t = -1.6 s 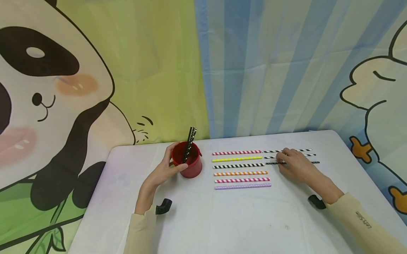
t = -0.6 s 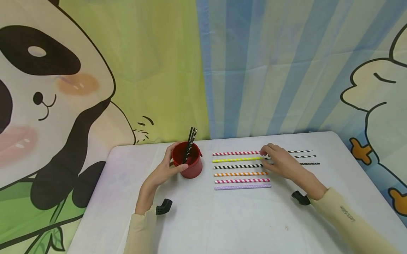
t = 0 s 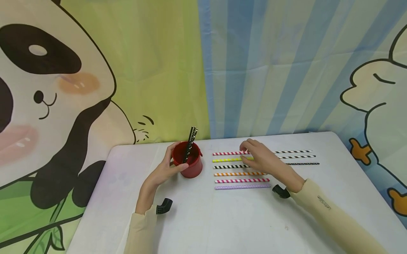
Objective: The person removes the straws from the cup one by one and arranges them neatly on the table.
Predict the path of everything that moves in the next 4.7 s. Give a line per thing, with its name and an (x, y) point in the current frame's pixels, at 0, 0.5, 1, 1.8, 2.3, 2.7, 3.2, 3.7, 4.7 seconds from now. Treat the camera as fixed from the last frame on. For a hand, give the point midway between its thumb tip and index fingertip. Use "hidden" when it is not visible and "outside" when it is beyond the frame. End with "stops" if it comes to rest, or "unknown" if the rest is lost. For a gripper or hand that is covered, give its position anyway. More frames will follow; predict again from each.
black straw with bold white spots: (191, 146) (191, 146) (191, 146) (191, 146) (192, 145) (196, 141) (202, 137) (208, 135) (236, 133)
right hand: (240, 155) (217, 153) (202, 144) (192, 142) (193, 140) (196, 136) (204, 130) (213, 127) (233, 124)

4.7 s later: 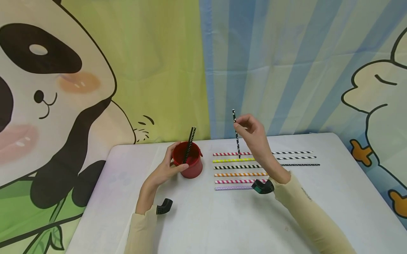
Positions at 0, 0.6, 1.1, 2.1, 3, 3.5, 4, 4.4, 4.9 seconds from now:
black straw with bold white spots: (237, 133) (240, 148) (248, 158) (258, 165) (284, 167) (293, 170) (297, 172) stops
right hand: (233, 125) (228, 146) (232, 162) (243, 169) (267, 170) (277, 173) (281, 174) stops

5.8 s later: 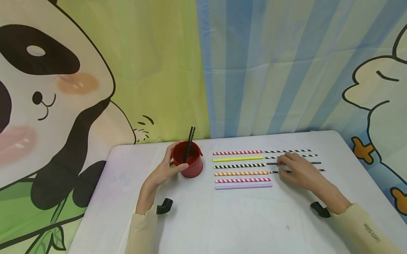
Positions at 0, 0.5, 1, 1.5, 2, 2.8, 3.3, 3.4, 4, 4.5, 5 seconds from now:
black straw with fine white pattern: (189, 144) (189, 144) (189, 144) (189, 144) (189, 144) (190, 144) (189, 144) (190, 144) (191, 142) (193, 139) (197, 138)
right hand: (279, 168) (269, 163) (244, 159) (222, 156) (203, 147) (190, 142) (190, 141) (190, 141) (191, 138) (193, 136) (198, 133)

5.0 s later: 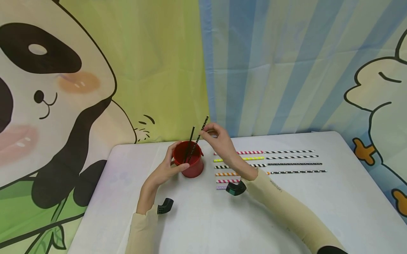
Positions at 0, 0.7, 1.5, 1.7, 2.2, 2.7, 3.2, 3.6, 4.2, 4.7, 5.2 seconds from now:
black straw with fine white pattern: (198, 138) (209, 133) (224, 127) (225, 131) (227, 140) (234, 152) (240, 163) (245, 164) (261, 162) (279, 168) (297, 177)
right hand: (200, 133) (212, 127) (228, 122) (227, 126) (224, 136) (223, 152) (228, 164) (234, 164) (250, 164) (266, 170) (282, 178)

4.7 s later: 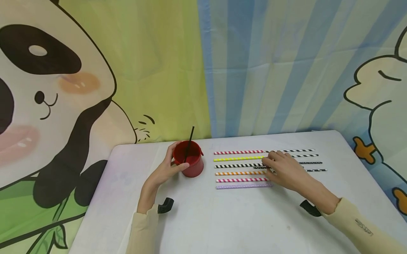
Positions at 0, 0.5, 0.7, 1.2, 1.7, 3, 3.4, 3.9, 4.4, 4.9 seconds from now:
black straw with fine white pattern: (279, 167) (296, 176) (300, 177) stops
right hand: (266, 169) (282, 177) (287, 179) (289, 179) (289, 179) (276, 171) (260, 167) (240, 162) (217, 155) (202, 142)

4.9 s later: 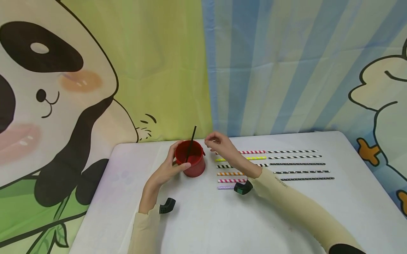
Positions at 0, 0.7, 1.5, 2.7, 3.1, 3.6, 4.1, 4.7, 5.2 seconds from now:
plain black straw: (191, 143) (191, 143) (191, 143) (192, 141) (195, 139) (201, 133) (213, 126) (228, 133) (233, 150)
right hand: (204, 142) (192, 140) (189, 140) (192, 136) (195, 134) (203, 127) (215, 122) (225, 128) (223, 148)

